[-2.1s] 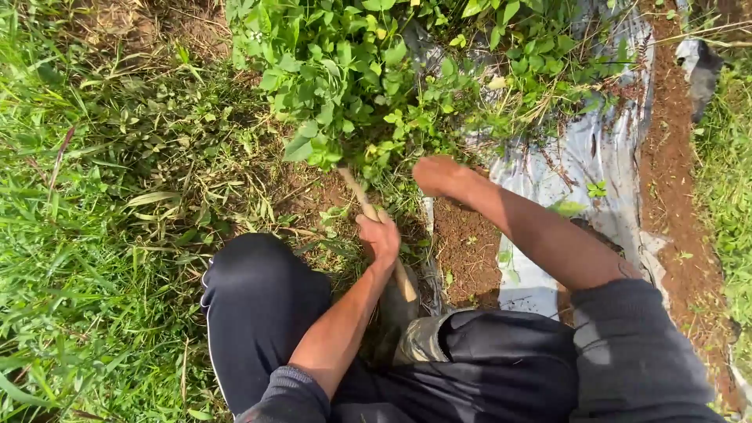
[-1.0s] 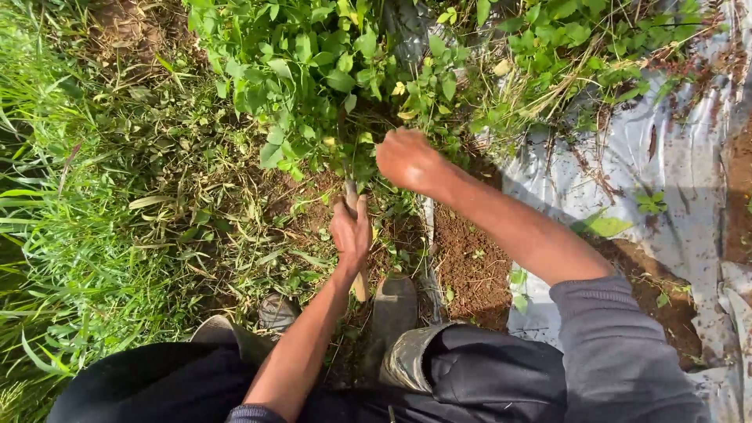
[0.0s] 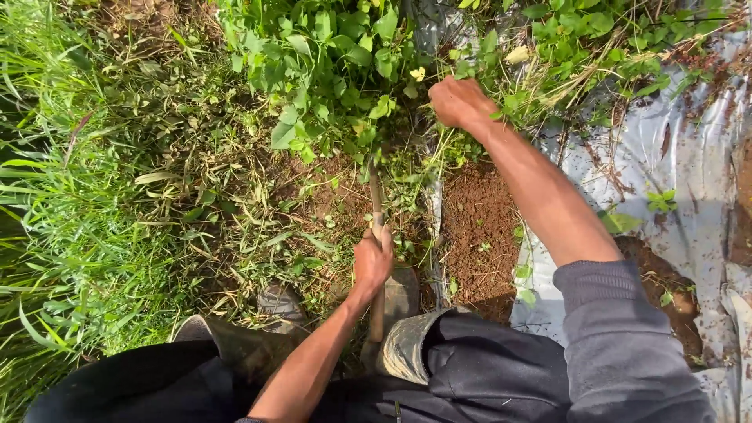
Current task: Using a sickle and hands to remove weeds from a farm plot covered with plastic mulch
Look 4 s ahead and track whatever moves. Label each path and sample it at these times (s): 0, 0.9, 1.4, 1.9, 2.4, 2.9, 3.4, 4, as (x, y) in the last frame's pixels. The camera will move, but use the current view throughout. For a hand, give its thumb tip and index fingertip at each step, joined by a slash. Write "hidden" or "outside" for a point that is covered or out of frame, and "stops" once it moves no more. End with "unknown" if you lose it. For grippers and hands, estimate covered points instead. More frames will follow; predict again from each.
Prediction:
curved sickle with wooden handle: (378, 223) (384, 213) (363, 206) (381, 158) (396, 166) (385, 208) (403, 180) (379, 185)
bunch of thin green weeds: (450, 127) (450, 84) (442, 112) (450, 118) (454, 122) (449, 130) (453, 131) (446, 143)
left hand: (385, 228)/(389, 237) (390, 223)/(396, 242) (377, 214)/(376, 221) (394, 164)/(394, 178) (406, 174)/(411, 190) (394, 215)/(397, 221) (411, 190)/(414, 203) (390, 195)/(391, 205)
right hand: (454, 104)/(449, 117) (449, 52)/(456, 64) (452, 87)/(431, 81) (447, 72)/(444, 83) (452, 81)/(459, 59) (449, 91)/(452, 73) (453, 92)/(451, 112) (444, 136)/(456, 149)

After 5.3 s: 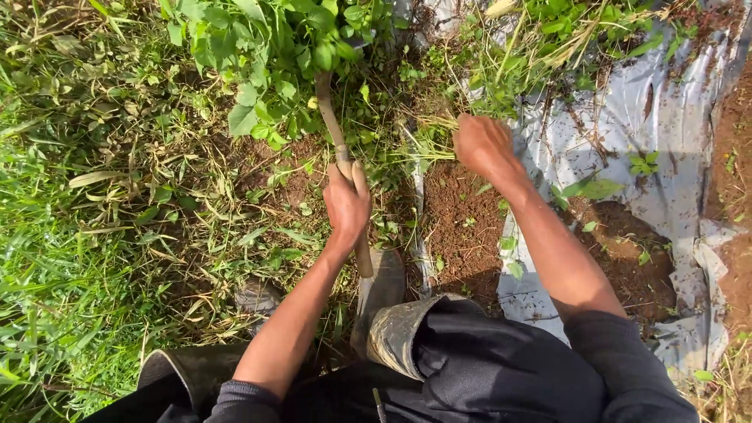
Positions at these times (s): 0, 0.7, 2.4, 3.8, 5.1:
curved sickle with wooden handle: (342, 155) (344, 135) (323, 114) (337, 139) (353, 159)
bunch of thin green weeds: (447, 135) (469, 161) (445, 198) (450, 201) (451, 202)
left hand: (359, 172)/(360, 179) (363, 159)/(362, 167) (334, 140)/(334, 136) (320, 137)/(314, 132) (347, 177)/(346, 167)
right hand: (468, 142)/(461, 147) (485, 158)/(492, 151) (456, 198)/(462, 195) (463, 194)/(472, 188) (460, 198)/(471, 187)

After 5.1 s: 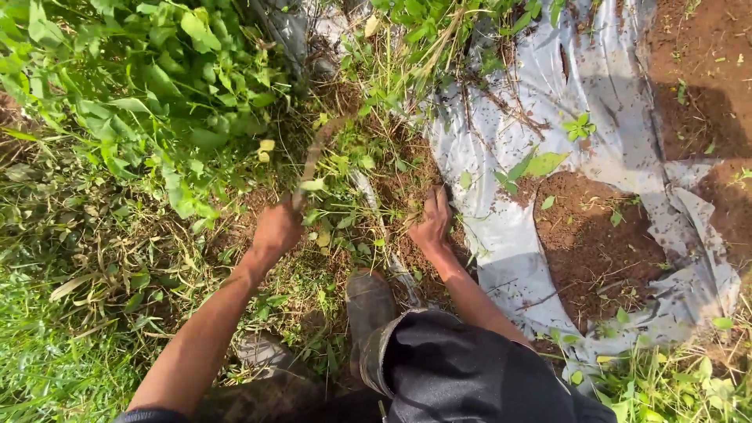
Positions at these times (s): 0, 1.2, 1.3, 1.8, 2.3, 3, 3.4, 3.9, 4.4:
curved sickle with wooden handle: (298, 197) (243, 176) (301, 216) (277, 190) (279, 195) (237, 183) (239, 179) (282, 189) (278, 193)
left hand: (297, 217)/(296, 206) (267, 212)/(259, 197) (292, 233)/(291, 225) (281, 215)/(278, 204) (289, 222)/(284, 214) (274, 216)/(269, 207) (271, 222)/(269, 209) (288, 222)/(283, 213) (287, 223)/(284, 214)

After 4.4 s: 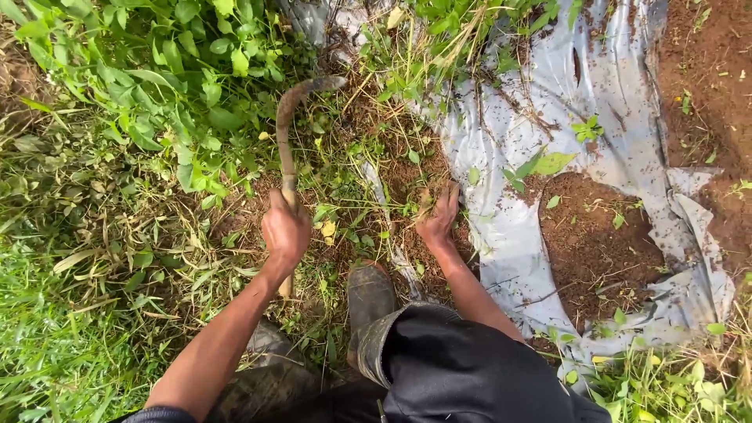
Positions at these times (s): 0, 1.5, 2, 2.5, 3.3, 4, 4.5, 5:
curved sickle with wooden handle: (288, 180) (332, 183) (336, 188) (343, 202) (336, 208) (307, 215) (307, 203) (323, 217)
bunch of thin green weeds: (415, 207) (412, 205) (411, 209) (411, 211) (412, 212) (383, 158) (402, 227) (395, 237)
left hand: (296, 210)/(293, 202) (345, 204)/(349, 209) (351, 208)/(354, 212) (361, 207)/(357, 208) (347, 222)/(350, 233) (320, 223)/(321, 226) (321, 215)/(319, 219) (333, 228)/(329, 232)
right hand: (429, 195)/(433, 182) (426, 198)/(439, 184) (424, 198)/(442, 182) (427, 198)/(437, 181) (429, 195)/(441, 175) (420, 145)/(379, 129) (418, 223)/(416, 196) (368, 152)/(382, 152)

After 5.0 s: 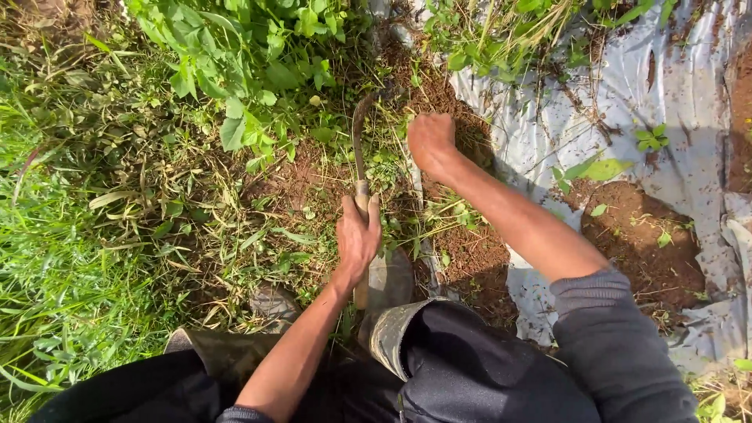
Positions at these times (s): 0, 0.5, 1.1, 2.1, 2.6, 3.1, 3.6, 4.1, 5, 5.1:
curved sickle with wooden handle: (362, 189) (372, 212) (376, 208) (358, 193) (378, 198) (367, 149) (382, 176) (378, 183) (392, 217) (364, 193)
left hand: (371, 201)/(366, 205) (385, 220)/(381, 232) (390, 217)/(385, 229) (369, 204)/(369, 216) (394, 212)/(392, 225) (379, 161)/(381, 174) (390, 188)/(392, 204) (388, 193)/(389, 210) (392, 222)/(380, 230) (371, 205)/(363, 215)
right hand: (414, 131)/(428, 134) (445, 129)/(441, 149) (463, 169)/(455, 166) (437, 158)/(453, 145) (454, 129)/(453, 131) (461, 161)/(468, 161) (433, 181)/(455, 169) (446, 188)/(453, 174) (474, 153)/(485, 128) (475, 133)/(482, 103)

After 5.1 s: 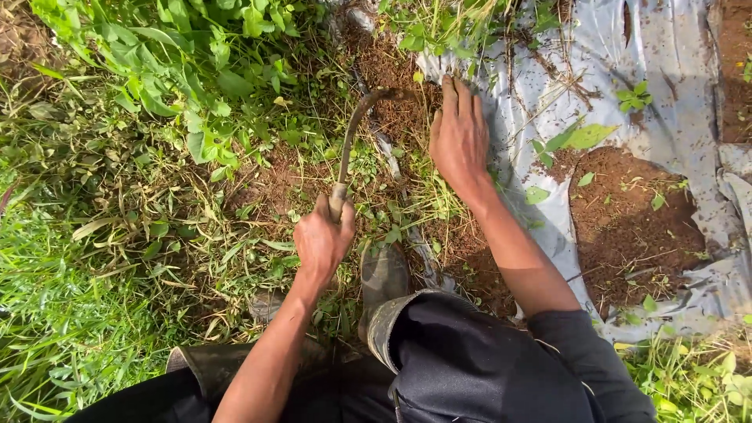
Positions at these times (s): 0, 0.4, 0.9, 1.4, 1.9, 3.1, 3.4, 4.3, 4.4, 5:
curved sickle with wooden handle: (338, 194) (362, 174) (356, 185) (338, 192) (340, 150) (331, 154) (340, 185) (329, 182) (363, 208) (348, 190)
bunch of thin green weeds: (430, 197) (430, 197) (430, 197) (430, 197) (430, 197) (430, 197) (430, 197) (451, 200) stops
left hand: (346, 206)/(340, 216) (374, 185)/(375, 202) (368, 197)/(368, 207) (350, 201)/(351, 209) (348, 163)/(344, 170) (347, 166)/(351, 171) (351, 194)/(351, 201) (353, 201)/(351, 208) (366, 218)/(362, 226) (358, 206)/(356, 212)
right hand: (444, 117)/(447, 85) (448, 138)/(437, 134) (417, 200)/(438, 160) (397, 75)/(362, 42) (407, 62)/(401, 51) (408, 153)/(420, 129) (392, 136)/(376, 112) (435, 214)/(459, 184) (428, 222)/(464, 183) (435, 225)/(453, 190)

